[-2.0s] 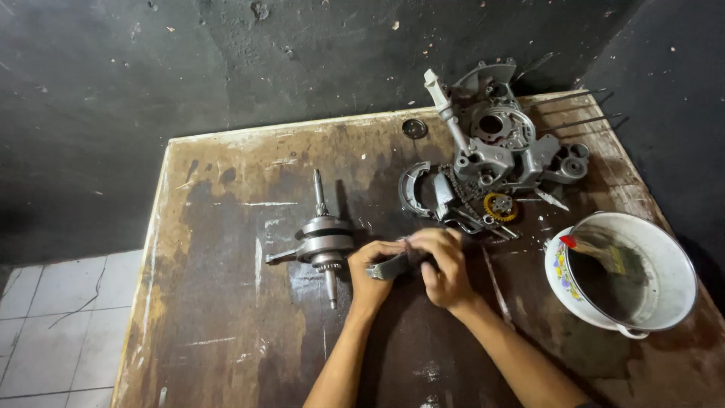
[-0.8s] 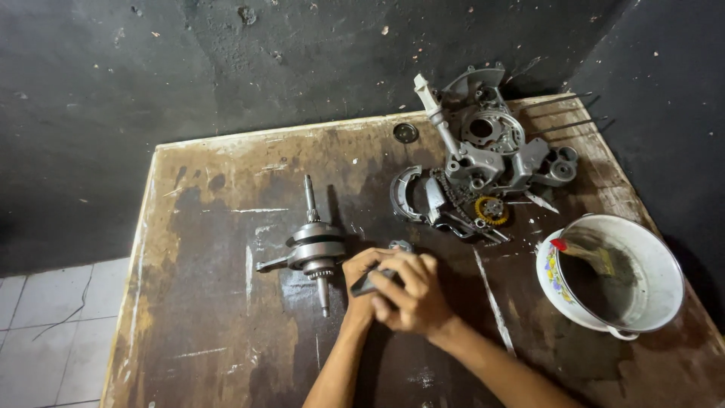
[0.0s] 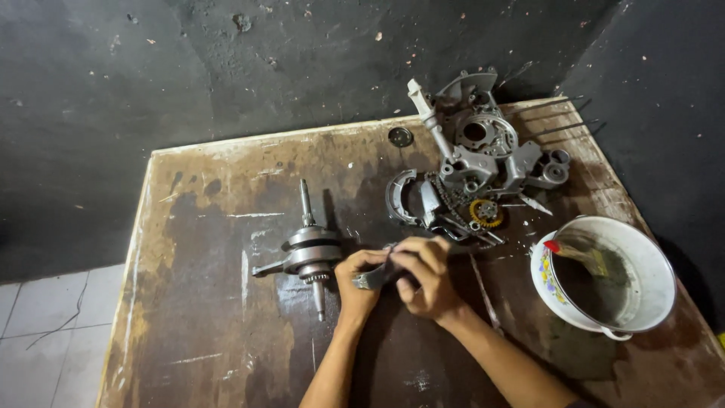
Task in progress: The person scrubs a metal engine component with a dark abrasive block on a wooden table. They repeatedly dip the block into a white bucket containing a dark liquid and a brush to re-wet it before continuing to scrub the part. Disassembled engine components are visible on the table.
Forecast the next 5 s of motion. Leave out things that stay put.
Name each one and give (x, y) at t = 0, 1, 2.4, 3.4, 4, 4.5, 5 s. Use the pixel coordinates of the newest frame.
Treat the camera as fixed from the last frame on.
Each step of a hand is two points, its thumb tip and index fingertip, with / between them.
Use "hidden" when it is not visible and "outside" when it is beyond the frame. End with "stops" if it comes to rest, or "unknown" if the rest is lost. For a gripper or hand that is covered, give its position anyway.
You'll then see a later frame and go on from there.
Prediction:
dark abrasive block: (392, 266) (401, 259) (381, 272) (397, 268) (401, 266) (402, 258) (404, 255)
right hand: (399, 280)/(394, 256) (416, 267)/(401, 254) (380, 282)/(382, 260) (399, 285)/(392, 252) (412, 281)/(395, 253) (408, 267)/(400, 248) (408, 260)/(399, 244)

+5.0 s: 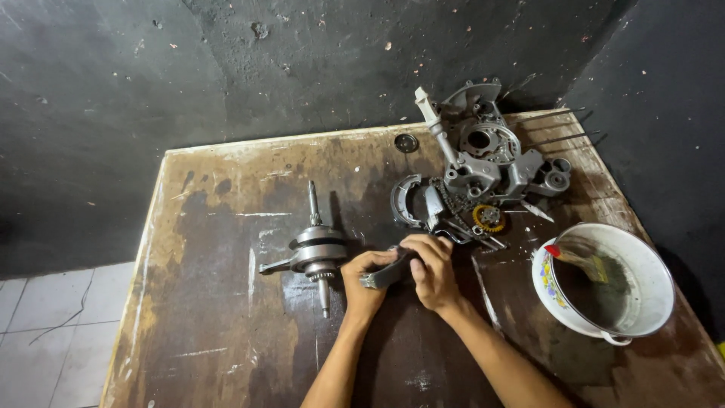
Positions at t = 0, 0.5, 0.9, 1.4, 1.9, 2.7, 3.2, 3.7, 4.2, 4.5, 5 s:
curved metal brake shoe: (384, 274) (386, 275) (385, 274) (376, 275) (382, 268) (378, 269) (380, 266) (378, 260) (384, 262) stops
dark abrasive block: (409, 256) (412, 263) (408, 254) (385, 269) (397, 257) (378, 272) (391, 257) (376, 279) (398, 255) (401, 251) (407, 250)
right hand: (413, 260)/(404, 246) (415, 277)/(407, 252) (409, 262)/(406, 243) (389, 305)/(383, 258) (390, 284)/(397, 240) (393, 314)/(384, 274) (400, 277)/(396, 251) (394, 312)/(383, 283) (404, 258)/(401, 233) (406, 254)/(403, 234) (406, 261)/(405, 237)

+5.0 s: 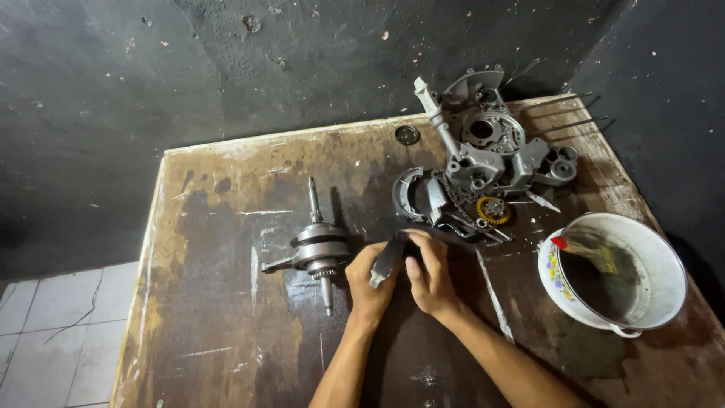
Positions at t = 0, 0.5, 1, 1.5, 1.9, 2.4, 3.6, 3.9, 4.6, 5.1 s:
curved metal brake shoe: (387, 258) (387, 262) (388, 261) (396, 266) (398, 272) (399, 271) (396, 259) stops
dark abrasive block: (409, 247) (408, 249) (413, 245) (418, 247) (413, 252) (417, 246) (410, 276) (458, 279) (554, 285) (612, 288)
left hand: (395, 255)/(391, 245) (390, 257)/(391, 250) (397, 257)/(390, 256) (397, 263)/(390, 259) (397, 266)/(392, 258) (400, 267)/(394, 260) (402, 264)/(399, 254) (405, 255)/(397, 256) (410, 256)/(401, 255) (412, 257)/(403, 257)
right hand: (408, 259)/(407, 233) (411, 258)/(404, 235) (413, 249)/(411, 234) (415, 252)/(413, 235) (417, 260)/(406, 244) (421, 246)/(412, 237) (405, 290)/(402, 281) (534, 238)/(537, 239) (604, 295)/(596, 290) (608, 305)/(600, 291)

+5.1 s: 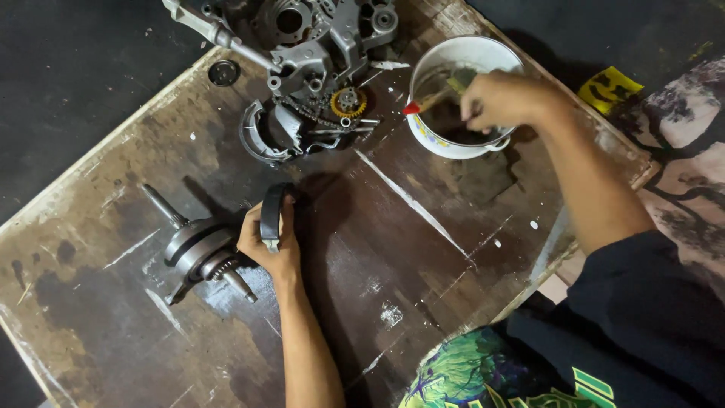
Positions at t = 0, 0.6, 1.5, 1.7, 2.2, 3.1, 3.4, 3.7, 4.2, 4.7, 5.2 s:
curved metal brake shoe: (272, 214) (273, 215) (270, 214) (265, 218) (266, 235) (272, 209) (272, 235) (271, 236) (269, 217) (271, 206) (273, 206)
dark abrasive block: (476, 109) (499, 77) (322, 154) (258, 188) (268, 230) (267, 240) (267, 226) (267, 226) (273, 224) (270, 229) (271, 232)
left hand: (285, 199)/(277, 204) (287, 200)/(277, 204) (277, 206)/(267, 202) (276, 214)/(266, 207) (280, 226)/(265, 211) (282, 226)/(270, 213) (283, 223)/(266, 210) (280, 222)/(269, 211) (283, 221)/(267, 207) stops
right hand: (478, 127)/(468, 117) (495, 84)/(505, 88) (319, 158)/(329, 152) (280, 199)/(260, 188) (280, 235)/(263, 238) (283, 243)/(261, 245) (280, 237)/(260, 238) (283, 235)/(258, 235) (288, 228)/(263, 232) (283, 239)/(259, 240) (283, 238)/(261, 245)

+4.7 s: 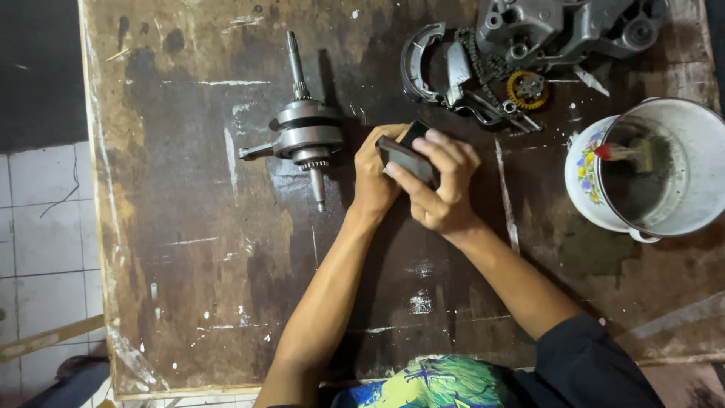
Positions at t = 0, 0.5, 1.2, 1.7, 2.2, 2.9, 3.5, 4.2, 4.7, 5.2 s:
curved metal brake shoe: (413, 136) (416, 138) (412, 139) (411, 143) (403, 154) (389, 169) (386, 167) (393, 159) (390, 162) (393, 151)
dark abrasive block: (407, 161) (404, 164) (404, 164) (407, 170) (401, 169) (396, 161) (393, 154) (389, 143) (394, 158) (392, 154)
left hand: (414, 158)/(414, 132) (413, 159)/(414, 133) (412, 157)/(413, 130) (412, 154)/(412, 128) (418, 160)/(417, 135) (415, 160)/(413, 146) (415, 160)/(412, 143) (410, 160)/(406, 156) (412, 157)/(409, 145) (411, 149)/(408, 134)
right hand: (410, 178)/(391, 164) (410, 177)/(388, 169) (410, 187)/(393, 169) (409, 176)/(395, 167) (399, 177)/(387, 165) (398, 168)/(384, 154) (399, 164)/(385, 144) (409, 166)/(388, 143) (401, 173)/(388, 158) (409, 171)/(385, 152)

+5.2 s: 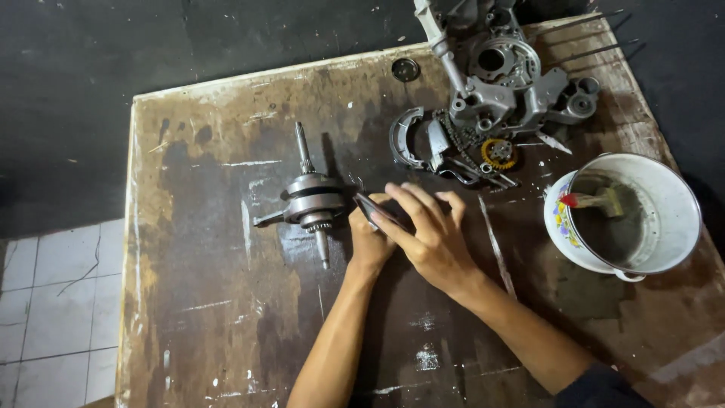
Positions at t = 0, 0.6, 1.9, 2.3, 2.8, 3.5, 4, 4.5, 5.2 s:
curved metal brake shoe: (385, 214) (399, 206) (401, 204) (401, 205) (398, 201) (388, 208) stops
dark abrasive block: (382, 213) (385, 219) (387, 224) (385, 225) (380, 223) (459, 181) (413, 188) (413, 201) (410, 180)
right hand: (397, 226)/(376, 211) (396, 228)/(389, 220) (402, 233)/(392, 225) (392, 233)/(384, 220) (393, 231)/(379, 216) (449, 184)/(456, 173) (420, 214)/(411, 180) (408, 220)/(410, 181) (425, 194)/(412, 172)

